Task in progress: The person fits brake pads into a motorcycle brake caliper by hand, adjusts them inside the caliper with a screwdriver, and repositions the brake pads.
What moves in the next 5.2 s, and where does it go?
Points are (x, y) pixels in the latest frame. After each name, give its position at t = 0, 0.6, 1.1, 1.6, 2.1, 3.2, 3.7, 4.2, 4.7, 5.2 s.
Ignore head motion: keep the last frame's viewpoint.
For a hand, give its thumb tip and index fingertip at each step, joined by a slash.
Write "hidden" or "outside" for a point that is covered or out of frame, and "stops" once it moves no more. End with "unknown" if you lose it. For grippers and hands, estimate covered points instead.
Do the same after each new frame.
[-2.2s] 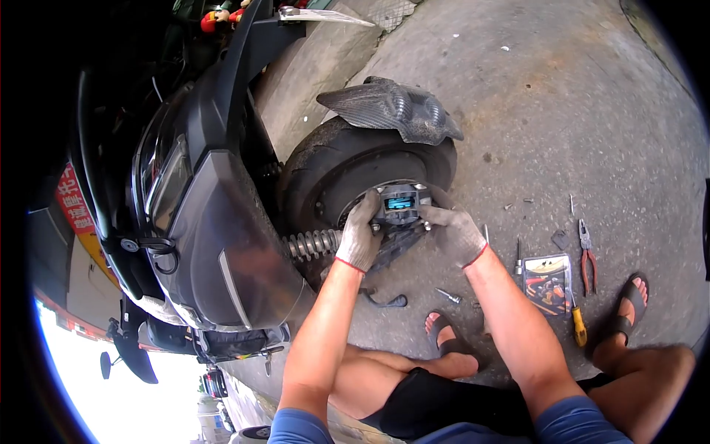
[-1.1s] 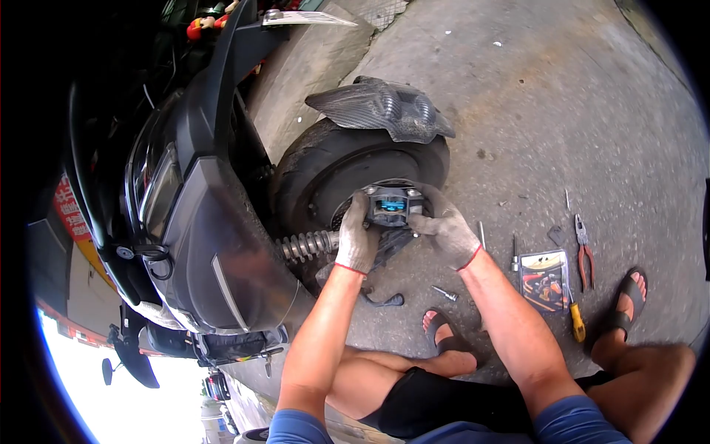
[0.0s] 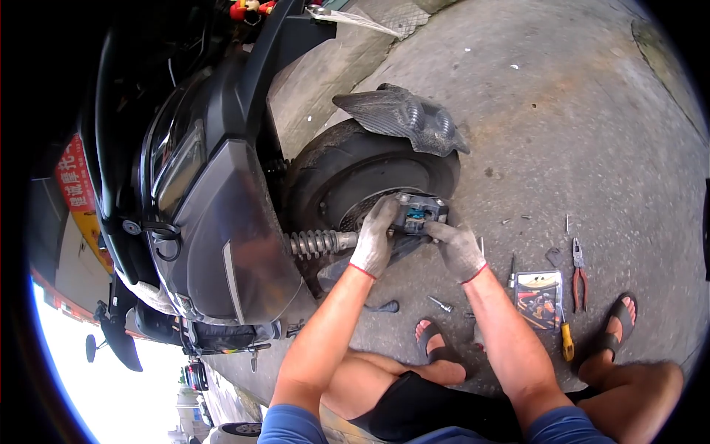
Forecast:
short metal screwdriver bit: (513, 272) (513, 272) (513, 272) (513, 272) (513, 272) (514, 266) (498, 219) (444, 242) (433, 226) (448, 225)
left hand: (390, 199)/(404, 196) (398, 228)/(412, 211) (397, 222)/(410, 205) (399, 200)/(415, 198) (400, 203)/(415, 201) (400, 196)/(413, 192) (401, 198)/(422, 198) (400, 199)/(420, 195) (402, 195)/(425, 196) (398, 193)/(422, 193)
right hand: (426, 226)/(427, 199) (421, 217)/(431, 205) (423, 214)/(429, 204) (426, 216)/(431, 206) (427, 218)/(432, 208) (509, 284)/(510, 278) (517, 219)/(508, 216) (450, 268)/(450, 256) (441, 233)/(439, 225) (460, 234)/(464, 224)

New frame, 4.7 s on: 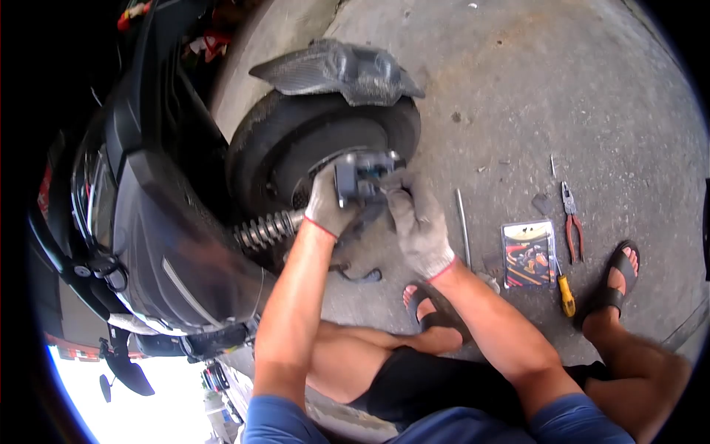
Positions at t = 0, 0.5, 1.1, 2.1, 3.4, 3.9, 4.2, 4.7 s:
black brake caliper: (366, 176) (371, 182) (371, 183) (376, 176) (392, 170) (401, 171) stops
short metal screwdriver bit: (384, 190) (395, 189) (394, 177) (406, 187) hidden hidden hidden (466, 214)
blue brake pad: (372, 180) (370, 180) (370, 186) (378, 174) (368, 165) (353, 171) (370, 199) (408, 250)
blue brake pad: hidden hidden hidden hidden hidden (371, 179) (518, 214) (518, 214)
left hand: (350, 158)/(377, 154) (345, 157)/(374, 151) (348, 156)/(377, 152) (351, 159)/(368, 153) (352, 148)/(364, 148) (332, 169)/(334, 157) (359, 206)/(355, 173) (402, 238)/(413, 221)
right hand: (396, 196)/(392, 187) (415, 197)/(417, 183) (420, 181)/(424, 171) (412, 185)/(421, 180) (484, 187)/(488, 170) (425, 189)/(423, 170) (406, 215)/(402, 197) (670, 249)/(671, 245)

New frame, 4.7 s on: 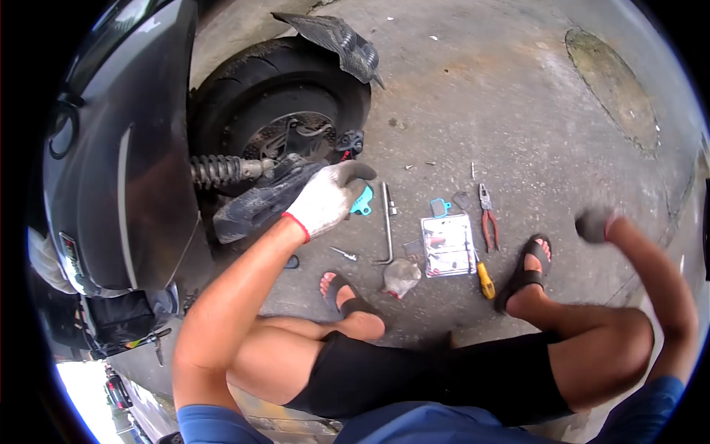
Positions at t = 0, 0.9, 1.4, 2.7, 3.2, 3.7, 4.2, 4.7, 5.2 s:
blue brake pad: (362, 200) hidden hidden (470, 208) (491, 209) (475, 208) (474, 203) hidden hidden
worn gray brake pad: (461, 201) (461, 201) (461, 201) (485, 204) (511, 194) (492, 200) (484, 200) (484, 202) (484, 208)
left hand: (361, 186)/(368, 176) (457, 201)/(458, 183) (446, 189)/(441, 173) (488, 211)/(474, 207) (514, 209)/(501, 197) (480, 223)/(459, 171) (482, 222)/(462, 169) (483, 223)/(461, 171) (476, 222)/(469, 175)
right hand: (583, 228)/(583, 228) (590, 271)/(572, 245) (596, 249)/(576, 217) (582, 266)/(577, 260) (521, 200)/(507, 184) (500, 201)/(495, 182) (498, 201)/(498, 179) (498, 205)/(498, 184) (506, 200)/(502, 189)

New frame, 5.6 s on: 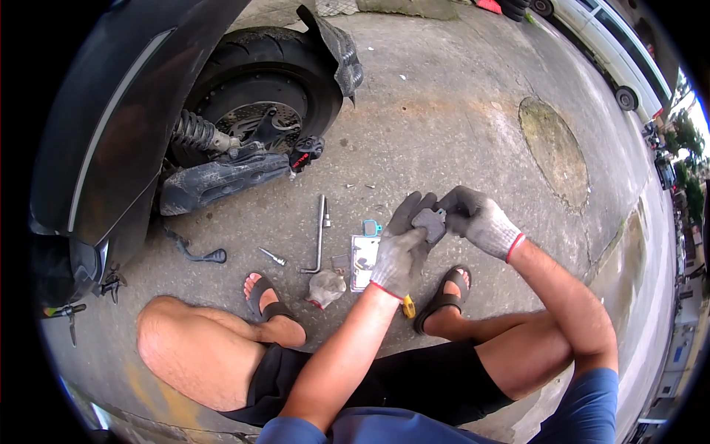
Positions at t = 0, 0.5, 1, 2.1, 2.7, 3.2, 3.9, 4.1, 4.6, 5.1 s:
blue brake pad: hidden hidden hidden hidden hidden hidden (365, 238) (353, 236) (356, 200) (350, 180)
worn gray brake pad: (429, 223) (431, 223) (432, 227) (435, 236) (434, 234) (434, 232) (398, 223) stops
left hand: (424, 232)/(421, 194) (433, 236)/(424, 195) (436, 237)/(426, 200) (430, 243)/(426, 206) (430, 243)/(424, 204) (430, 241)/(422, 201) (346, 225)/(353, 215) (336, 222)/(342, 213) (325, 192)/(316, 185) (321, 167)/(315, 129)
right hand: (450, 220)/(445, 210) (448, 224)/(445, 211) (441, 231)/(443, 218) (438, 250)/(430, 218) (446, 247)/(433, 212) (451, 240)/(441, 213) (398, 223)/(406, 222) (392, 215)/(397, 217) (361, 198)/(358, 196) (353, 179)/(352, 177)

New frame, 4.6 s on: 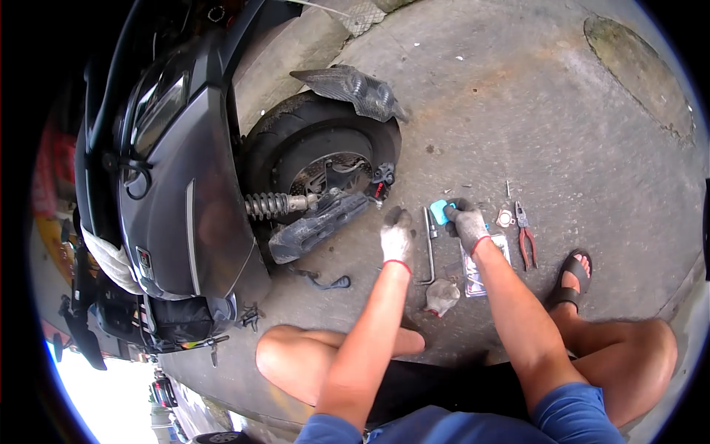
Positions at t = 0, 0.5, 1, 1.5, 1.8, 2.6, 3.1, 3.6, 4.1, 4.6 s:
black brake caliper: (382, 181) (382, 177) (376, 174) (357, 185) (350, 186) (337, 191) (345, 187) (351, 180) (352, 174) (353, 172)
blue brake pad: (442, 211) (430, 192) (427, 186) (417, 171) (404, 163) (375, 162) (366, 156) (356, 165) (346, 175) (350, 173)
left hand: (406, 213)/(400, 207) (391, 193)/(373, 161) (375, 172)/(367, 156) (353, 199)/(349, 165) (344, 200)/(351, 167) (319, 203)/(325, 176) (320, 201)/(325, 178) (320, 202)/(325, 177) (321, 199)/(321, 170) (321, 195)/(321, 169)
right hand: (444, 208)/(443, 205) (433, 191)/(433, 188) (434, 184)/(434, 180) (422, 168)/(419, 160) (406, 163)/(407, 154) (379, 151)/(376, 148) (369, 153)/(370, 145) (350, 154)/(344, 154) stops

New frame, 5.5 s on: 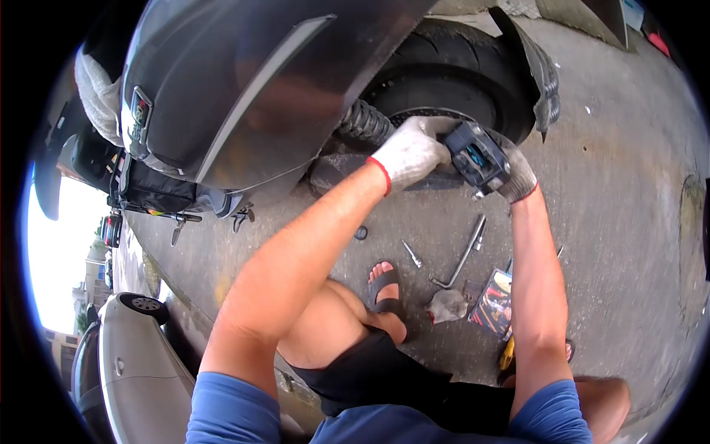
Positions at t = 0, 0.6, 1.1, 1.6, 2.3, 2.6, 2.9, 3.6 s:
black brake caliper: (477, 157) (473, 157) (470, 156) (476, 158) (496, 159) (490, 167) (483, 174) (483, 174)
blue brake pad: (475, 154) (472, 157) (469, 154) (505, 208) (531, 256) (529, 254) (527, 251) (521, 243)
blue brake pad: (517, 268) (517, 268) (517, 268) (517, 268) (517, 268) (517, 268) (519, 262) (523, 246)
left hand: (447, 160)/(464, 133) (444, 158)/(460, 137) (445, 158)/(459, 135) (453, 161)/(465, 133) (500, 179)/(497, 159) (520, 200)/(528, 176) (490, 263)/(492, 257) (524, 238)/(518, 242)
right hand: (481, 138)/(467, 127) (478, 143)/(468, 130) (476, 144)/(470, 131) (482, 144)/(467, 138) (539, 240)/(533, 240) (529, 269)/(532, 261) (523, 274)/(530, 258) (517, 247)/(519, 247)

